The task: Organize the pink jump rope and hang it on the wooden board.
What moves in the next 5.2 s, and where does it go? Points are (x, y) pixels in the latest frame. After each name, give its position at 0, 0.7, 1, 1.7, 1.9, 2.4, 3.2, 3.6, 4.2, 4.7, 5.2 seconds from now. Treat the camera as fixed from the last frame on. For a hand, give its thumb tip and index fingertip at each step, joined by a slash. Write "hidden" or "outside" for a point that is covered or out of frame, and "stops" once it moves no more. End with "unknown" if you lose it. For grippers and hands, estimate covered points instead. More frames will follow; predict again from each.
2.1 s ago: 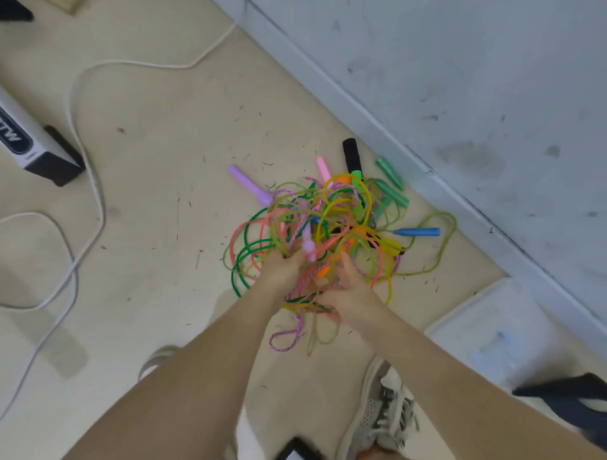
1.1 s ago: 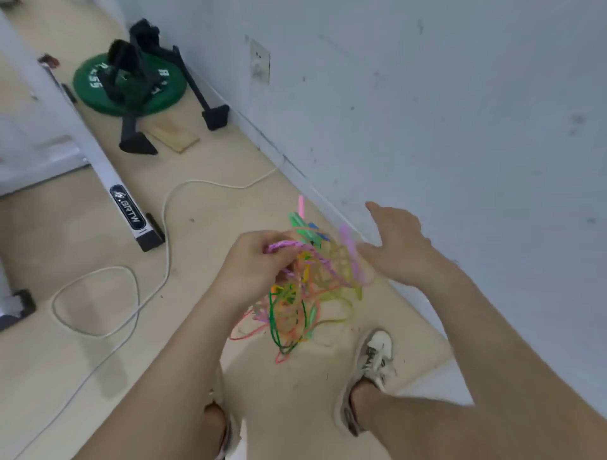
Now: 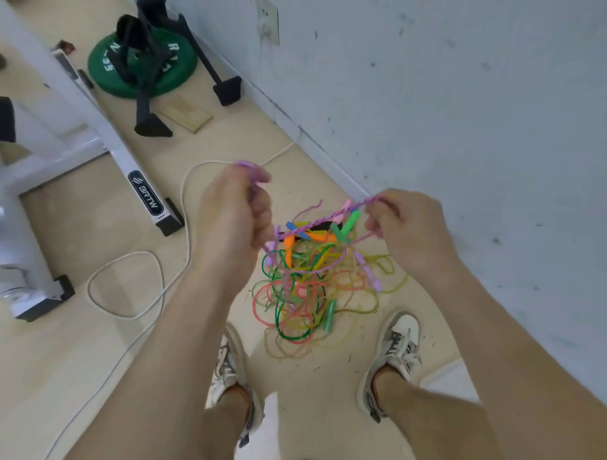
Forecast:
pink jump rope with yellow and black handles: (308, 226) (250, 190) (349, 204) (268, 214) (289, 213) (313, 222) (293, 222) (293, 224) (366, 228) (388, 208) (346, 220)
tangled bunch of colorful jump ropes: (313, 280) (295, 286) (316, 302) (298, 282) (311, 287) (335, 287) (334, 282) (333, 302) stops
left hand: (264, 178)/(268, 184) (227, 165)/(221, 178) (353, 269)/(373, 251) (273, 159)/(298, 188) (315, 192)/(338, 194) (336, 196)/(347, 222) (275, 173)/(295, 190) (250, 165)/(264, 181) (352, 241)/(352, 219) (357, 227)/(361, 251) (284, 164)/(288, 155)
right hand: (368, 202)/(361, 217) (335, 241)/(332, 259) (406, 69)/(375, 84) (307, 233)/(307, 218) (317, 229)/(316, 210) (351, 219)/(355, 219) (380, 208)/(375, 205) (307, 232)/(297, 215) (359, 238)/(327, 237) (377, 181)/(379, 181) (353, 209)/(363, 211)

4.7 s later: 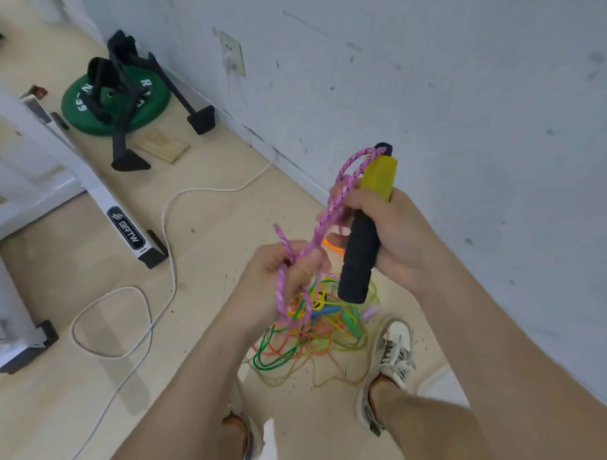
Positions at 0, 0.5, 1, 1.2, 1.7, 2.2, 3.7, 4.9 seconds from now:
pink jump rope with yellow and black handles: (346, 228) (311, 242) (360, 209) (354, 212) (358, 225) (311, 280) (276, 280) (296, 315)
left hand: (321, 248)/(327, 271) (244, 197)/(248, 187) (319, 250)/(321, 262) (294, 235)/(294, 233) (259, 262)/(280, 250) (268, 217)/(268, 228) (206, 204)/(237, 233) (287, 277)/(288, 278)
right hand: (335, 202)/(336, 203) (319, 229)/(327, 231) (369, 149)/(363, 154) (377, 170)/(380, 170) (360, 184)/(370, 187) (351, 237)/(362, 238) (264, 295)/(244, 295) (336, 321)/(325, 315)

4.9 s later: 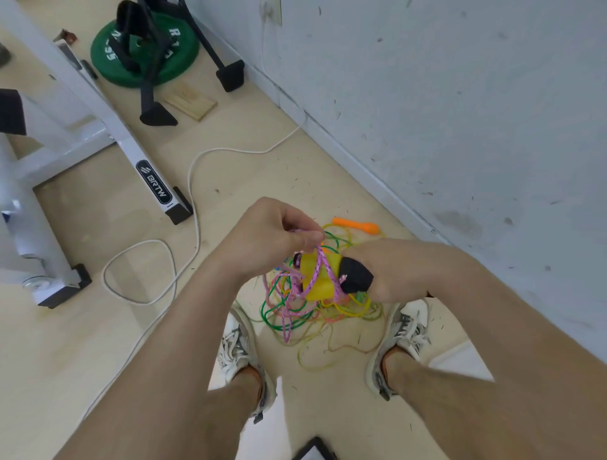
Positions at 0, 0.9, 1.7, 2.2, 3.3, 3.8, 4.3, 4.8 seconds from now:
pink jump rope with yellow and black handles: (327, 275) outside hidden hidden (341, 201) (320, 266) (342, 261) (353, 224)
left hand: (323, 235)/(324, 236) (457, 305)/(467, 346) unknown
right hand: (367, 285)/(356, 279) outside unknown

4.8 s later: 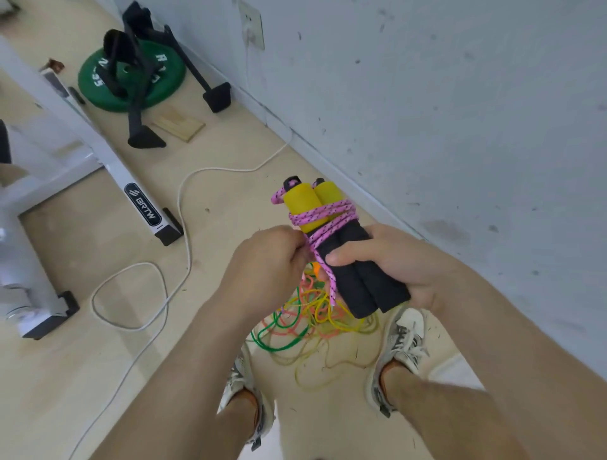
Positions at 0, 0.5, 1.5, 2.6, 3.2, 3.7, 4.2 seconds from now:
pink jump rope with yellow and black handles: (340, 242) (317, 215) (304, 305) (329, 223) (309, 256) (313, 321) (338, 269)
left hand: (309, 237)/(300, 254) (304, 215)/(305, 248) (320, 301)/(326, 286) (318, 251)/(303, 269) (334, 265)/(306, 288) (316, 268)/(269, 261) (327, 304)/(318, 304)
right hand: (325, 265)/(328, 269) (288, 278)/(293, 236) (340, 293)/(322, 279) (333, 270)/(332, 242) (304, 297)/(335, 270) (326, 330)/(329, 327) (369, 284)/(335, 314)

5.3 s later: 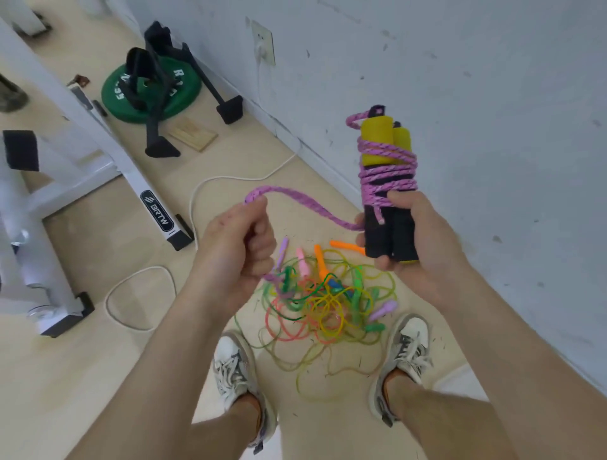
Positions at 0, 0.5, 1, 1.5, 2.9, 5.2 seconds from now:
pink jump rope with yellow and black handles: (385, 187) (316, 223) (348, 198) (344, 202) hidden (300, 239)
left hand: (263, 203)/(255, 233) (247, 168)/(254, 182) (320, 274)/(328, 251) (314, 245)/(308, 253) (338, 344)/(307, 266) unknown
right hand: (380, 200)/(361, 218) (316, 238)/(296, 247) (343, 207)/(319, 216) (345, 222)/(318, 237) unknown

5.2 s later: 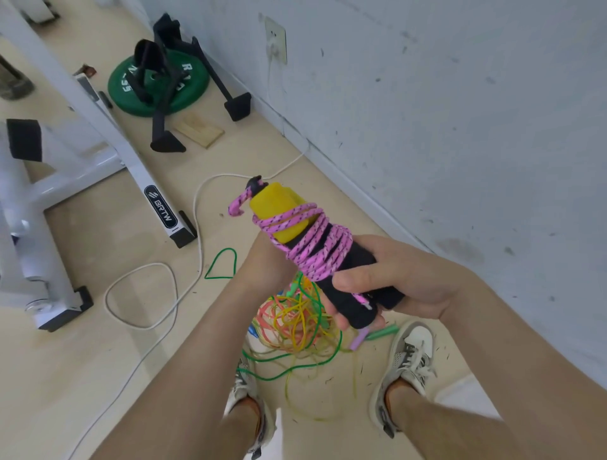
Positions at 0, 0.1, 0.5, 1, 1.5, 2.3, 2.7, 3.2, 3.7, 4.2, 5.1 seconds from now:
pink jump rope with yellow and black handles: (318, 248) (324, 239) (367, 213) (338, 276) (315, 316) (339, 255) (344, 237) (349, 236) (335, 283) (336, 300) (353, 260)
right hand: (328, 287)/(321, 283) (335, 285)/(325, 275) (363, 254)/(378, 249) (361, 282)/(359, 267) (311, 299)/(327, 320) (345, 229)/(335, 297) (361, 215)/(334, 275) (340, 247)/(363, 261) (328, 301)/(331, 267) (313, 294)/(334, 284) (338, 269)/(326, 242)

